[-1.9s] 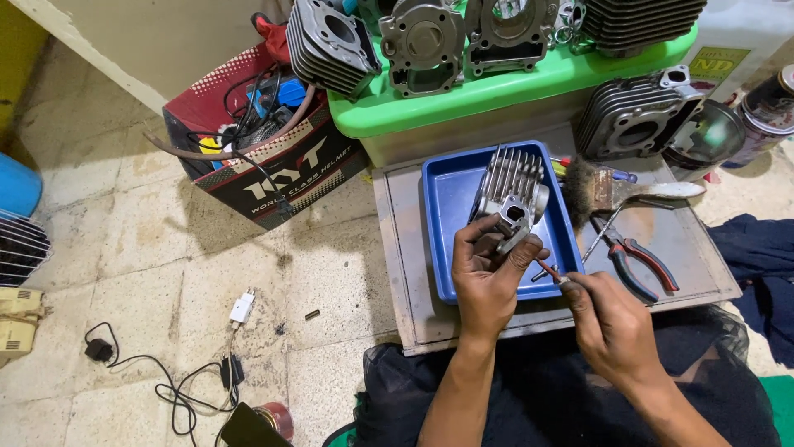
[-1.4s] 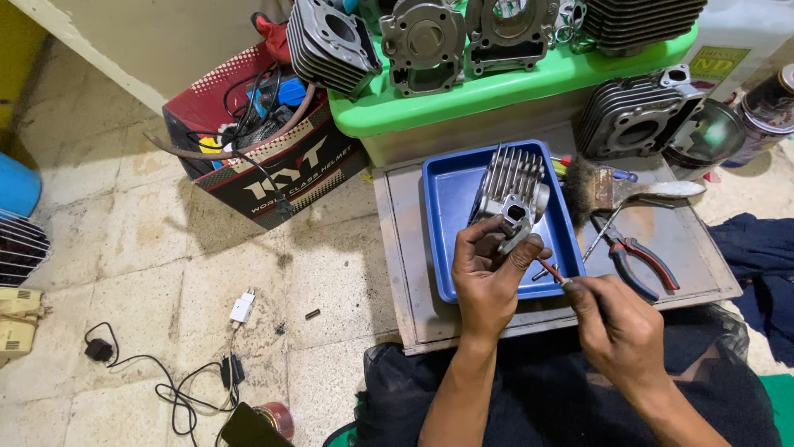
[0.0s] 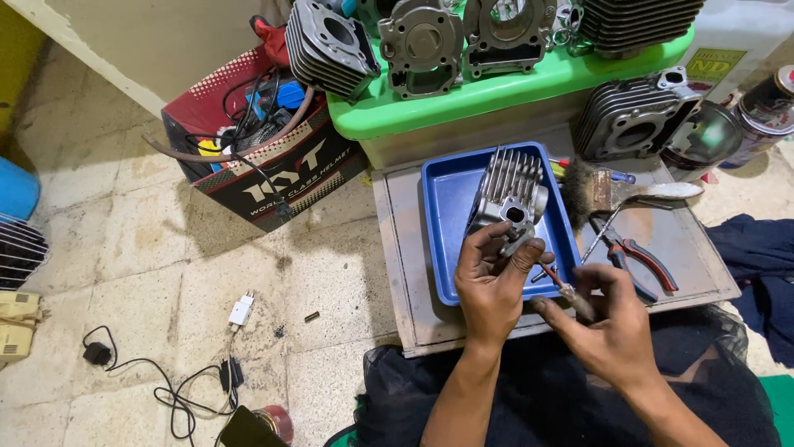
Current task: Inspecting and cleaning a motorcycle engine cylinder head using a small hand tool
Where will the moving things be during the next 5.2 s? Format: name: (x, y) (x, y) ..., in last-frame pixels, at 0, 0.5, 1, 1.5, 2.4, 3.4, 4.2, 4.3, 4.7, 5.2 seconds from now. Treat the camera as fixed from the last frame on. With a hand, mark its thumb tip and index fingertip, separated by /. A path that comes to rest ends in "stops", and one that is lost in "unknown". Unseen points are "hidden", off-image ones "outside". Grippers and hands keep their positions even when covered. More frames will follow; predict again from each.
small red-shafted screwdriver: (566, 289) (556, 283) (559, 285) (556, 284) (617, 259) (651, 256) stops
small metal chain tensioner: (516, 243) (513, 242) (514, 241) (518, 241) (503, 236) (505, 237) (504, 230) stops
left hand: (537, 247)/(511, 225) (533, 245)/(511, 226) (532, 246)/(512, 228) (537, 248)/(517, 228) (516, 244)/(496, 219) (522, 240)/(498, 221) (515, 239)/(501, 212) (514, 239)/(497, 210) (510, 235)/(497, 211) (504, 230)/(498, 214)
right hand: (552, 300)/(576, 283) (565, 293)/(559, 289) (553, 296)/(570, 284) (555, 296)/(557, 285) (606, 266)/(619, 242) (524, 275)/(533, 242) (534, 219)/(533, 190) (528, 225)/(529, 190) (523, 228)/(516, 197) (522, 230)/(515, 195)

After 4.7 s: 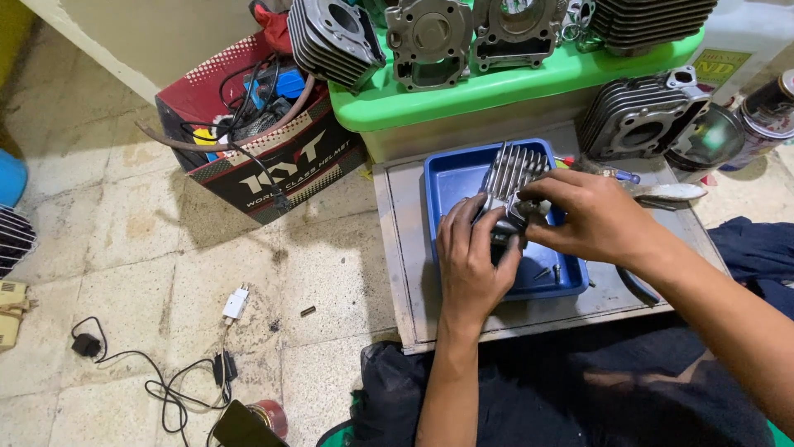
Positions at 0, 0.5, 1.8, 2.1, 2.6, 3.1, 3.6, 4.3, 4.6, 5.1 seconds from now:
small steel bolt: (543, 272) (543, 272) hidden (560, 248) (538, 226) (536, 223) (537, 222) (533, 230) (535, 224) hidden
left hand: (513, 234)/(501, 209) (507, 228)/(501, 211) (540, 240)/(518, 196) (537, 236)/(517, 200) (534, 234)/(517, 201) (528, 233)/(516, 202) (535, 234)/(518, 199) (532, 236)/(516, 198) (531, 232)/(517, 201) (527, 231)/(515, 201)
right hand: (526, 226)/(520, 195) (525, 228)/(519, 193) (546, 277)/(545, 271) (561, 264)/(555, 242) (542, 235)/(545, 218) (540, 236)/(539, 216) (535, 224)/(541, 212) (534, 226)/(549, 211) (534, 223)/(542, 214) (531, 222)/(545, 216)

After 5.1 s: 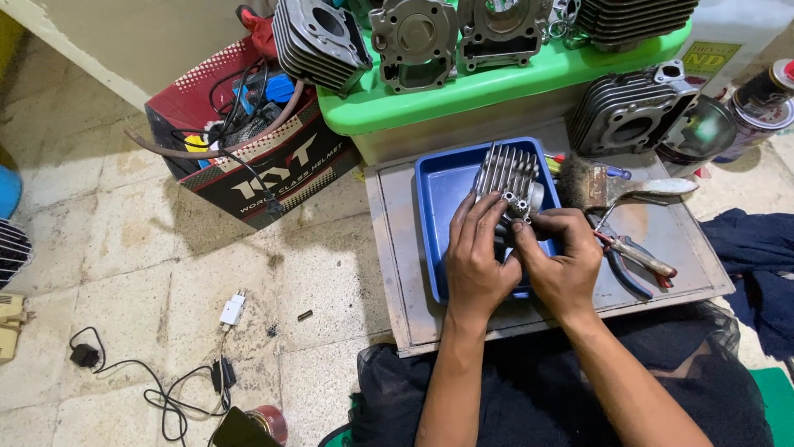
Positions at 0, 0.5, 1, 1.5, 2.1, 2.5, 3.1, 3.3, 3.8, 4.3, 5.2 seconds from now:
finned silver engine cylinder: (507, 191) (508, 192) (508, 192) (508, 194) (513, 191) (518, 188) (516, 182) (517, 181) stops

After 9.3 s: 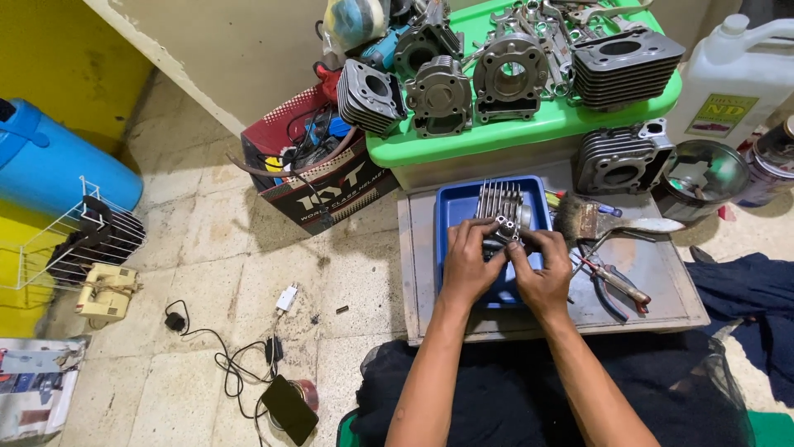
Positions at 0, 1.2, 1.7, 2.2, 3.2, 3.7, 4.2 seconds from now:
finned silver engine cylinder: (502, 212) (502, 213) (503, 214) (503, 212) (503, 215) (508, 227) (503, 233)
left hand: (506, 249)/(495, 230) (506, 249)/(495, 229) (506, 249)/(496, 230) (504, 251)/(496, 229) (521, 241)/(497, 231) (502, 255)/(487, 235) (495, 254)/(486, 226)
right hand: (514, 238)/(520, 233) (516, 238)/(519, 234) (513, 237)/(517, 236) (513, 237)/(518, 236) (538, 285)/(540, 285) (530, 273)/(538, 263) (507, 236)/(501, 226)

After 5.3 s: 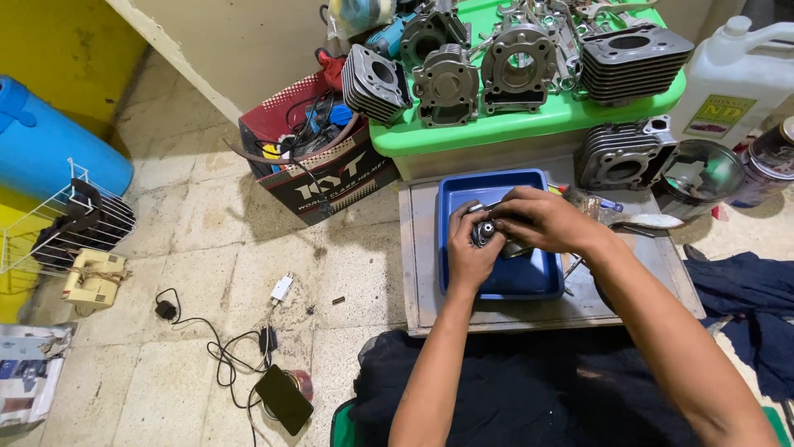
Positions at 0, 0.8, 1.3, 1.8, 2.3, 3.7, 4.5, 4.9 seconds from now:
right hand: (499, 223)/(493, 215) (502, 222)/(494, 211) (504, 216)/(497, 208) (516, 207)/(512, 197) (519, 209)/(513, 201) (516, 214)/(507, 205) (506, 224)/(499, 220) (509, 223)/(497, 212)

